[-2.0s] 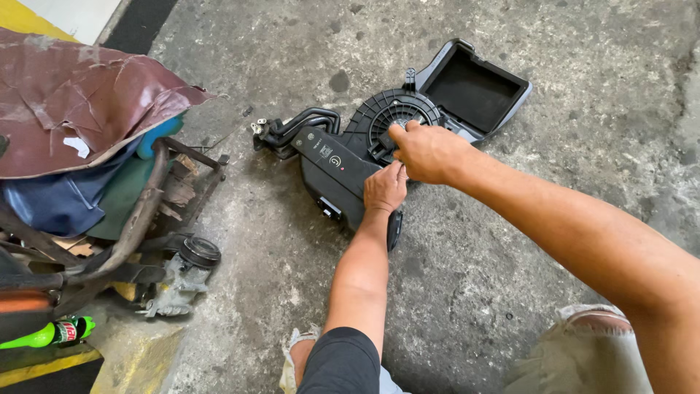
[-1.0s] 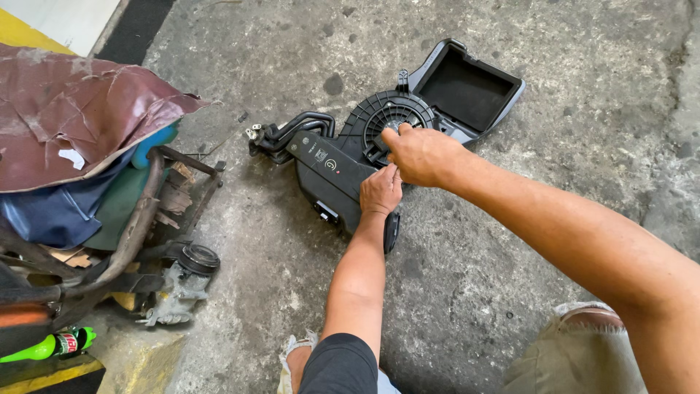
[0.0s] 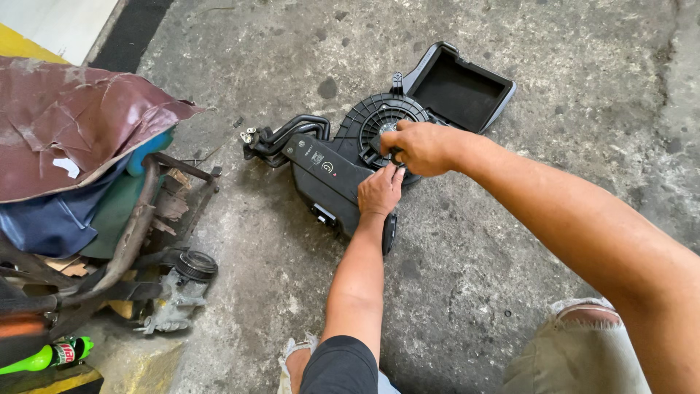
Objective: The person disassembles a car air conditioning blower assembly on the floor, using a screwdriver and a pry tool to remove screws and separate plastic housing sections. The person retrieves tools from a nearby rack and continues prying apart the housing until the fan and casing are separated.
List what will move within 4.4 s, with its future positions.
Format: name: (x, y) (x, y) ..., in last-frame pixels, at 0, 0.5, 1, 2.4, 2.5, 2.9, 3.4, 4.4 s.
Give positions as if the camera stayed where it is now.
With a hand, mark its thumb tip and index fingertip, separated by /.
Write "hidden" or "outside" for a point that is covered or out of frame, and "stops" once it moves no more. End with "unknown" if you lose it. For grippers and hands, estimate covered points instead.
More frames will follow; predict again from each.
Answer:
right hand: (400, 162)/(385, 154) (376, 164)/(391, 148) (388, 182)/(370, 172) (387, 165)/(397, 145) (395, 175)/(383, 151) (381, 158)/(393, 127) (423, 147)/(414, 136) (445, 144)/(448, 128)

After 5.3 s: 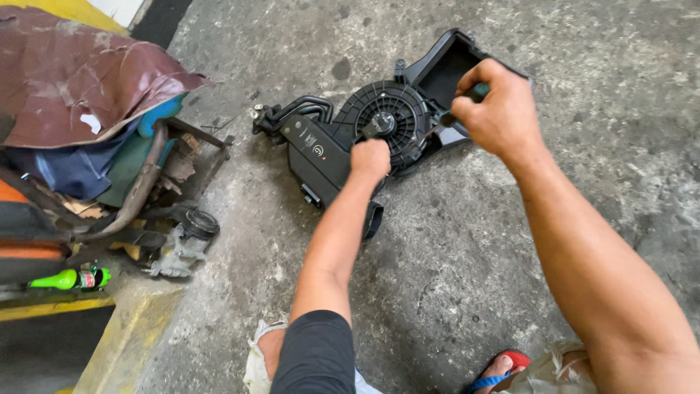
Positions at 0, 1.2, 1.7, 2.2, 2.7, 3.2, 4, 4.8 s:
black plastic blower assembly: (365, 132) (365, 132) (362, 139) (383, 135) (392, 119) (400, 116) stops
screwdriver with black and blue handle: (451, 116) (282, 189) (294, 179) (377, 187) (481, 170) (516, 215) (521, 218) (513, 217)
left hand: (381, 158)/(381, 157) (207, 269)/(210, 269) (339, 226)/(351, 224) (413, 238)/(410, 214) (444, 211)/(444, 173) (457, 169)/(468, 172) (469, 175)/(464, 177) (472, 173)/(474, 173)
right hand: (461, 103)/(466, 89) (281, 188)/(283, 172) (291, 187)/(295, 169) (377, 198)/(382, 179) (495, 167)/(514, 147) (533, 238)/(551, 225) (540, 243)/(544, 228) (529, 247)/(525, 214)

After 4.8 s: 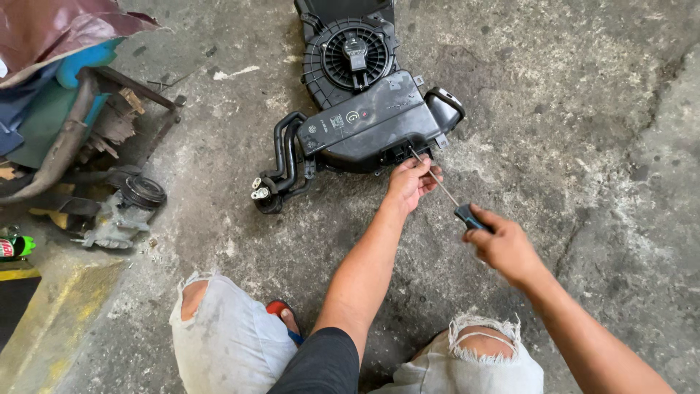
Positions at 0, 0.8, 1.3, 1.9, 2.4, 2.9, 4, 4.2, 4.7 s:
left hand: (427, 160)/(429, 159) (424, 160)/(422, 151) (422, 159)/(420, 149) (421, 159)/(418, 150) stops
right hand: (469, 239)/(470, 206) (489, 249)/(482, 214) (485, 239)/(487, 209) (482, 248)/(482, 215) (475, 240)/(477, 218) (478, 245)/(482, 220) (494, 239)/(483, 230) (484, 248)/(494, 224) (489, 233)/(506, 215)

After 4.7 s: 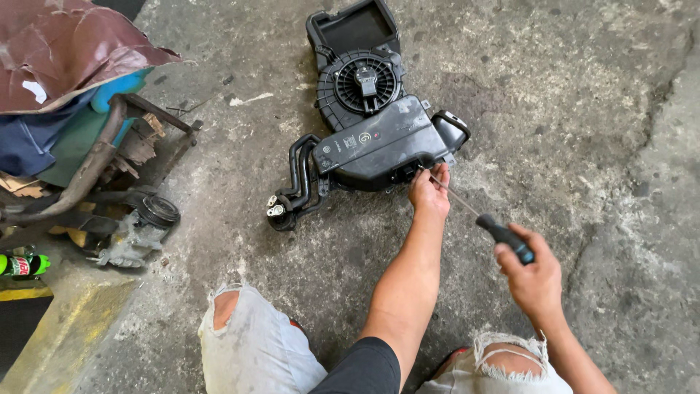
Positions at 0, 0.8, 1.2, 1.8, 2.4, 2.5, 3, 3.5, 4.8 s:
screwdriver with black and blue handle: (481, 219) (468, 249) (442, 245) (436, 241) (440, 238) (438, 240) stops
left hand: (425, 172)/(422, 169) (394, 199)/(397, 189) (401, 186)/(405, 185) (401, 183)/(403, 190) (401, 183)/(404, 186) stops
right hand: (502, 244)/(517, 226) (484, 285)/(492, 269) (456, 279)/(464, 263) (455, 282)/(448, 248) (455, 270)/(452, 243) (458, 279)/(453, 244) (450, 280)/(446, 249) (449, 281)/(449, 252) (455, 274)/(453, 244)

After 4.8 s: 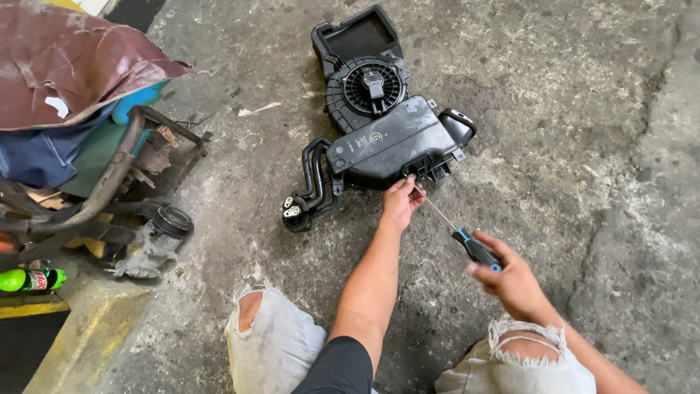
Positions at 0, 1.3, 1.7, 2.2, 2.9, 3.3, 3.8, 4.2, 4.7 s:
screwdriver with black and blue handle: (455, 231) (457, 230) (464, 233) (463, 232) (502, 246) (495, 247) (516, 240) (493, 213) (481, 200)
small black connector module: (418, 167) (418, 167) (418, 167) (418, 167) (418, 167) (420, 165) (415, 171) (401, 184) (309, 224)
left hand: (412, 177)/(417, 179) (406, 182)/(412, 176) (416, 182)/(417, 180) (410, 180)/(414, 175) (405, 185)/(411, 180) (433, 171)/(419, 181) (425, 176)/(412, 183) (417, 188)/(403, 200) (335, 162)/(321, 159)
right hand: (477, 258)/(472, 229) (481, 269)/(489, 234) (493, 255)/(485, 245) (483, 260)/(481, 237) (527, 286)/(534, 265) (521, 286)/(528, 266) (540, 280)/(548, 261) (515, 252)/(524, 234) (507, 236)/(516, 222)

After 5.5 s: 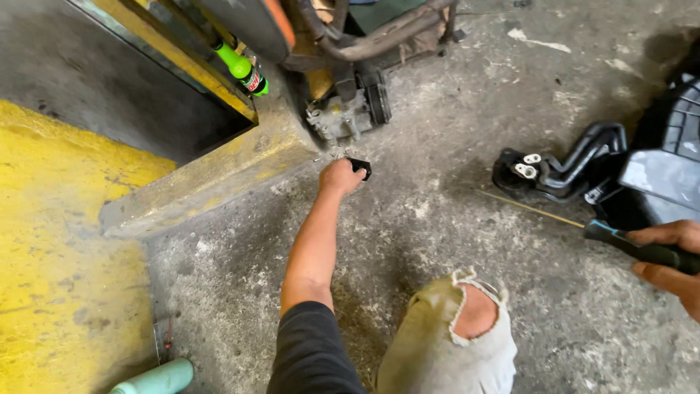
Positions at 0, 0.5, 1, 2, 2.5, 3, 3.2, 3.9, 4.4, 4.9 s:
black plastic blower assembly: (662, 164) (662, 164) (662, 164) (694, 161) (699, 158) outside (690, 152) (675, 137) outside outside
screwdriver with black and blue handle: (590, 228) (562, 212) (624, 223) outside (691, 362) outside outside (651, 328) outside hidden
left hand: (365, 173)/(350, 174) (347, 155)/(340, 161) (422, 148)/(409, 140) (600, 131)/(648, 113) (606, 235)/(579, 222) (669, 251)/(635, 239) (658, 255)/(641, 262) (592, 218)/(582, 234) outside outside
right hand: (640, 270)/(641, 248) (595, 249)/(595, 228) (670, 267)/(676, 244) outside outside outside outside (675, 357)/(673, 332) outside unknown

